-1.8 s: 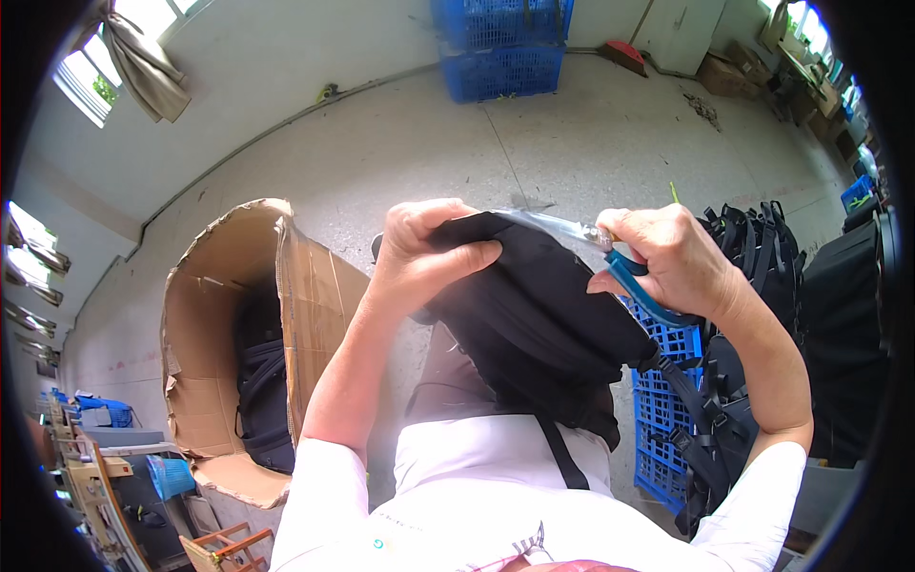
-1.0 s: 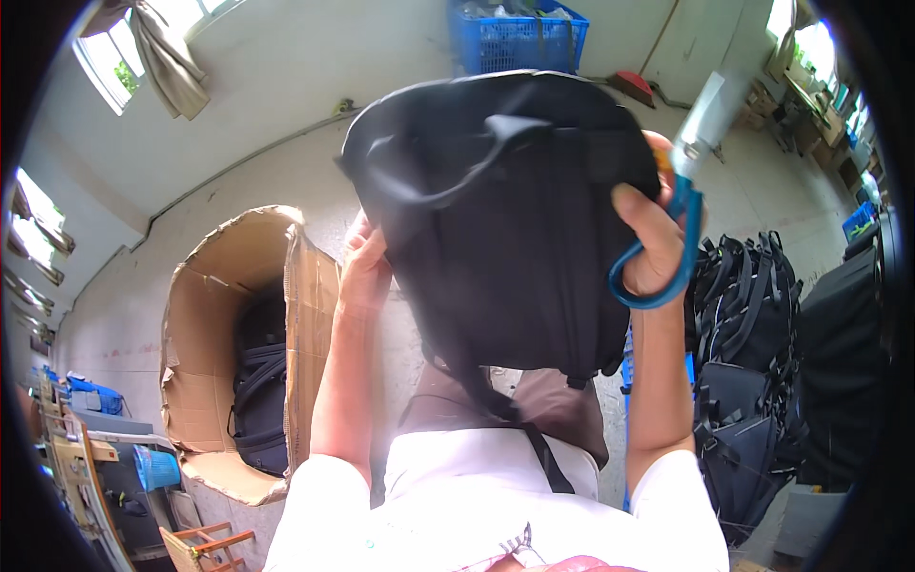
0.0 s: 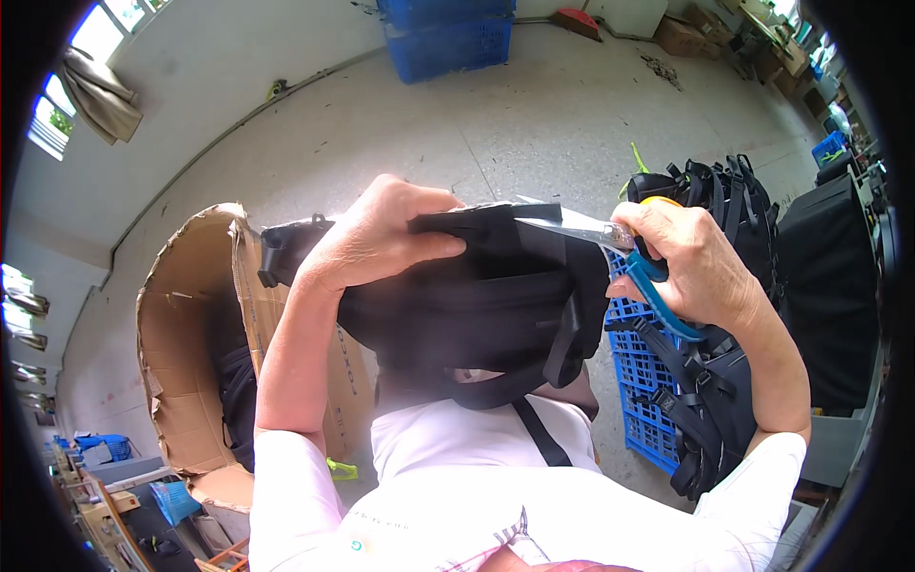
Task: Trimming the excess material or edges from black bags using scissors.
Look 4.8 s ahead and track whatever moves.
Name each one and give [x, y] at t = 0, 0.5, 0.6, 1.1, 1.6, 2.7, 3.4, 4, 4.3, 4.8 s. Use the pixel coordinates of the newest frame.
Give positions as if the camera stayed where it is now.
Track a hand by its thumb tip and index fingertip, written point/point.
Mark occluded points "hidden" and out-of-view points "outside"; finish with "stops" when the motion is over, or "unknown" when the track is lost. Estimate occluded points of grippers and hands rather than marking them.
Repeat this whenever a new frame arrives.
scissors with blue and yellow handles: [623, 240] [620, 244] [624, 250] [619, 261] [591, 239] [627, 249] [616, 225] [592, 227] [587, 223] [558, 222]
black bag with straps: [465, 300] [465, 310] [465, 313] [472, 323] [473, 321] [494, 300] [481, 297] [469, 294] [466, 291] [461, 293]
left hand: [457, 251]/[459, 227] [467, 269]/[473, 237] [472, 274]/[470, 241] [482, 292]/[485, 261] [487, 288]/[492, 251] [345, 234]/[343, 190] [346, 237]/[343, 198] [342, 240]/[340, 202] [342, 243]/[341, 203] [337, 250]/[337, 209]
right hand: [606, 294]/[621, 224] [606, 296]/[622, 232] [614, 302]/[629, 239] [610, 317]/[620, 245] [572, 301]/[564, 218] [621, 316]/[631, 235] [609, 292]/[616, 212] [586, 276]/[596, 217] [581, 275]/[589, 214] [552, 263]/[560, 208]

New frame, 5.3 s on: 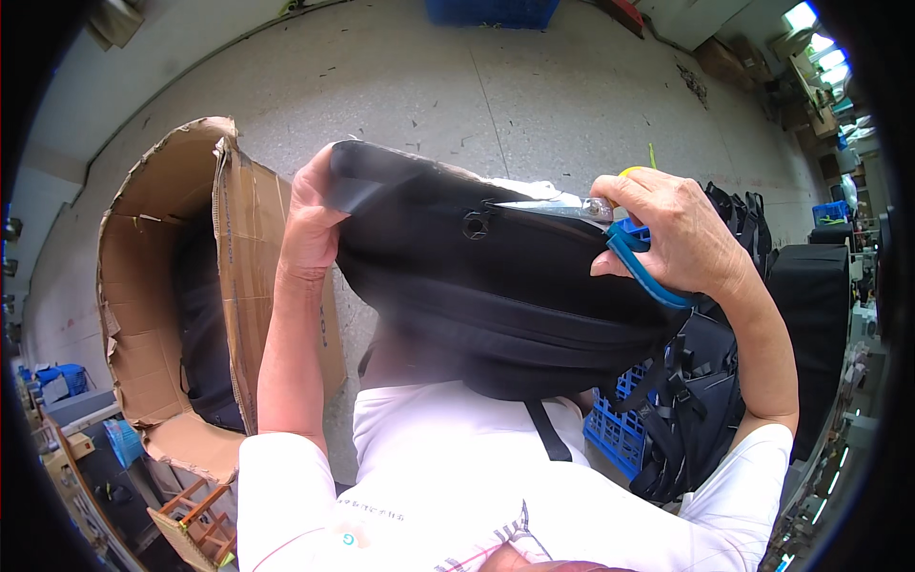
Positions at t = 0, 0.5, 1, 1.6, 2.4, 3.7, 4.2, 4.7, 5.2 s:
scissors with blue and yellow handles: [602, 214] [572, 203] [551, 198] [525, 201] [504, 199] [692, 119] [708, 354] [704, 433] [704, 404]
black bag with straps: [497, 279] [495, 279] [491, 280] [484, 283] [479, 275] [125, 286] [168, 283] hidden hidden
black bag with straps: [698, 400] [698, 400] [698, 400] [698, 400] [698, 400] [698, 400] [698, 400] [698, 400] [739, 372]
left hand: [358, 206]/[362, 147] [352, 216]/[352, 160] [350, 222]/[348, 168] [350, 227]/[344, 178] [363, 236]/[343, 187] [95, 445]/[76, 386] [137, 218]/[117, 211] [757, 302]/[771, 474] [651, 312]/[619, 339]
right hand: [590, 275]/[607, 204] [564, 254]/[580, 189] [539, 259]/[552, 186] [513, 263]/[523, 196] [497, 258]/[521, 205] [681, 93]/[676, 62] [696, 343]/[703, 343] [692, 431]/[709, 430] [700, 412]/[709, 409]

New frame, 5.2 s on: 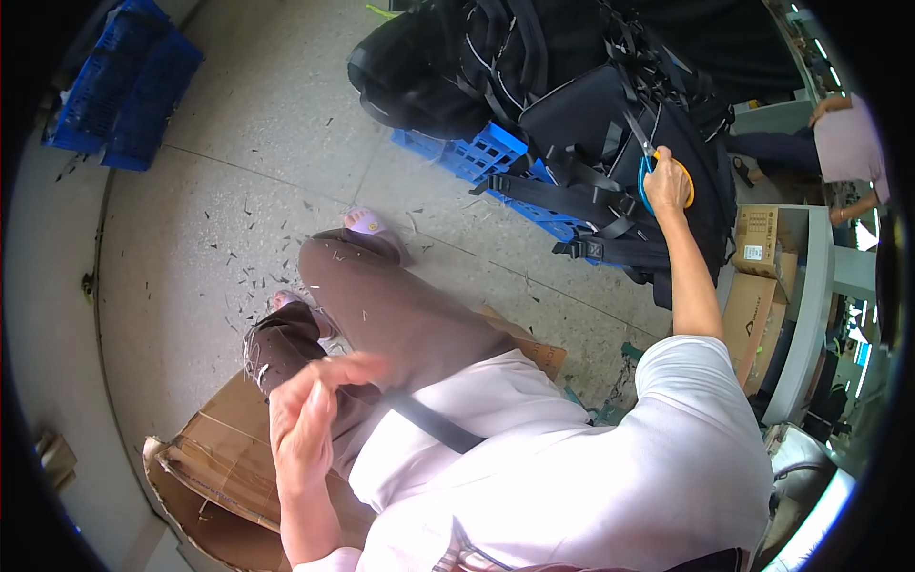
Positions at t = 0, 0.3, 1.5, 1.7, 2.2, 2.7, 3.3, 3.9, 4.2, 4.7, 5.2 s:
scissors with blue and yellow handles: [650, 157] [596, 182] [335, 240] [335, 304] [338, 295] [371, 258] [353, 258] [329, 269] [348, 267] [335, 277] [204, 404]
black bag with straps: [622, 164] [626, 173] [321, 352] [319, 364] [328, 374] [331, 352] [326, 352] [322, 355] [333, 359] [342, 355] [344, 353]
left hand: [317, 392]/[375, 376] [321, 259]/[342, 240] [191, 461]/[173, 443] [107, 455]/[58, 385] [207, 462]/[191, 449] [172, 476]/[164, 474] [177, 483]/[170, 482] [177, 488]/[170, 488] [180, 497]/[174, 494] [187, 504]/[181, 499] [189, 501]/[181, 495]
right hand: [655, 169]/[661, 156] [605, 202]/[613, 161] [337, 312]/[301, 257] [342, 369]/[287, 316] [345, 357]/[303, 306] [399, 344]/[362, 242] [384, 333]/[347, 244] [363, 338]/[327, 257] [382, 339]/[347, 246] [377, 337]/[337, 260] [237, 400]/[165, 403]

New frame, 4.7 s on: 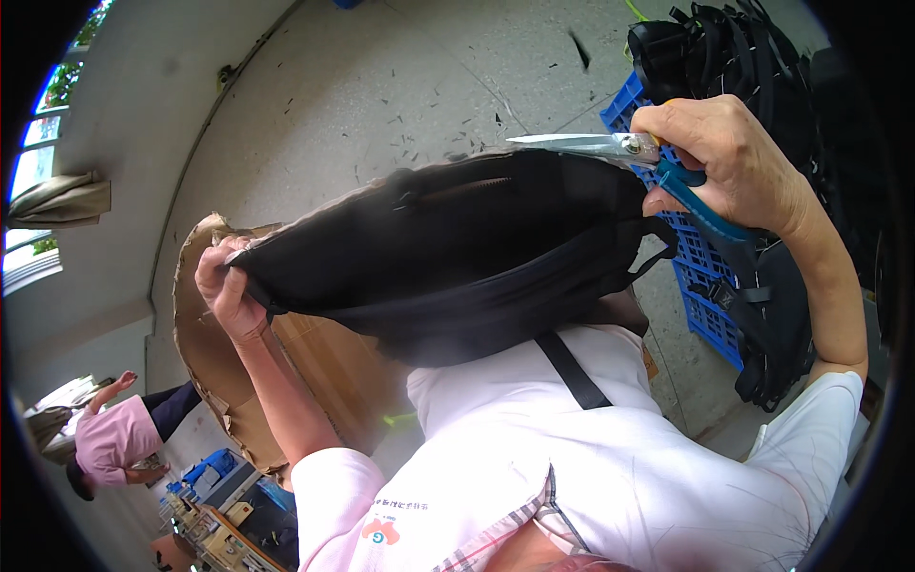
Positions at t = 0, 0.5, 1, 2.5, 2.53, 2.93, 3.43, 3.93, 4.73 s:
scissors with blue and yellow handles: [639, 149] [478, 132] [497, 344] [615, 136] [615, 138] [612, 147] [581, 133] [581, 146] [548, 151]
black bag with straps: [455, 257] [445, 265] [442, 228] [445, 279] [443, 281] [436, 286] [425, 295] [422, 295] [415, 303]
left hand: [237, 267]/[234, 258] [250, 261]/[243, 250] [263, 250]/[256, 240] [240, 314]/[234, 298] [240, 314]/[234, 298] [240, 312]/[236, 298] [244, 328]/[237, 309] [246, 321]/[242, 310] [256, 317]/[249, 310]
right hand: [640, 216]/[643, 140] [508, 160]/[438, 93] [515, 328]/[482, 301] [646, 239]/[604, 124] [644, 237]/[606, 124] [634, 236]/[616, 133] [604, 222]/[571, 109] [599, 218]/[585, 130] [574, 215]/[557, 137]

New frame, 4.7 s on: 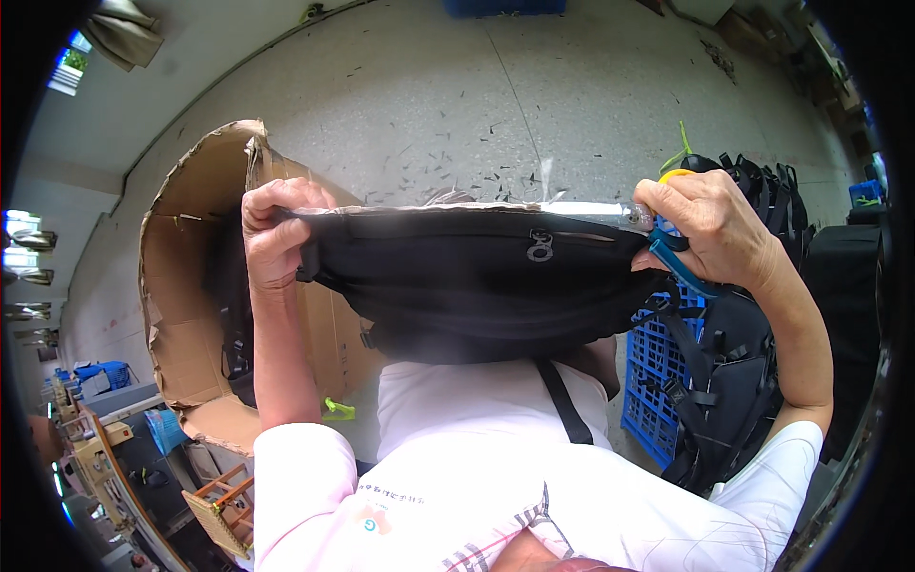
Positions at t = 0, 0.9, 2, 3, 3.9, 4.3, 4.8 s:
scissors with blue and yellow handles: [639, 217] [612, 195] [554, 205] [527, 214] [508, 209] [488, 222] [480, 219]
black bag with straps: [483, 286] [476, 279] [441, 286] [440, 288] [428, 292] stops
left hand: [310, 227]/[306, 216] [312, 233]/[310, 219] [318, 249]/[314, 227] [339, 252]/[335, 223] [346, 266]/[337, 244] [349, 270]/[337, 248] [354, 265]/[343, 241]
right hand: [635, 268]/[650, 211] [608, 254]/[614, 183] [556, 259]/[559, 192] [531, 275]/[535, 206] [513, 287]/[509, 196] [498, 294]/[484, 215] [491, 289]/[477, 207]

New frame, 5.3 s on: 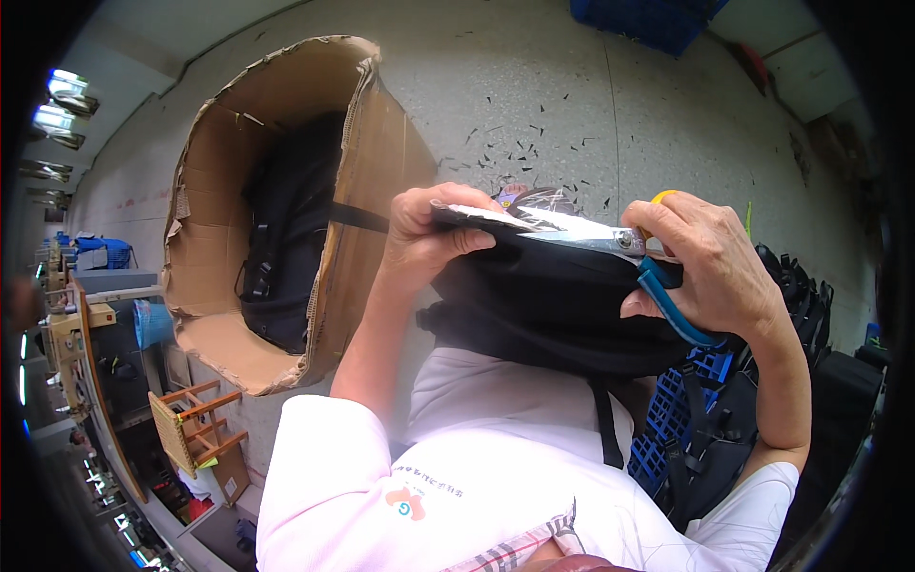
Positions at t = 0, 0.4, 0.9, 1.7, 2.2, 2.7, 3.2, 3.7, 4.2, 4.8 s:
scissors with blue and yellow handles: [633, 243] [618, 241] [622, 220] [640, 238] [784, 274] [870, 241] [732, 246] [753, 268] [737, 336] [713, 354]
black bag with straps: [550, 297] [550, 298] [553, 298] [573, 312] [644, 153] [741, 231] [638, 270] [606, 268] [659, 312] [614, 303]
left hand: [497, 243]/[496, 214] [505, 244]/[501, 217] [535, 242]/[533, 214] [562, 258]/[566, 236] [323, 171]/[302, 125] [480, 289]/[484, 263] [607, 162]/[586, 151] [466, 124]/[492, 89] [553, 96]/[576, 62] [540, 111]/[551, 88]
right hand: [618, 307]/[635, 231] [607, 302]/[622, 233] [608, 291]/[626, 207] [643, 281]/[656, 233] [782, 292]/[775, 236] [838, 246]/[836, 209] [696, 273]/[712, 234] [729, 266]/[744, 240] [729, 382]/[709, 307] [683, 408]/[712, 347]

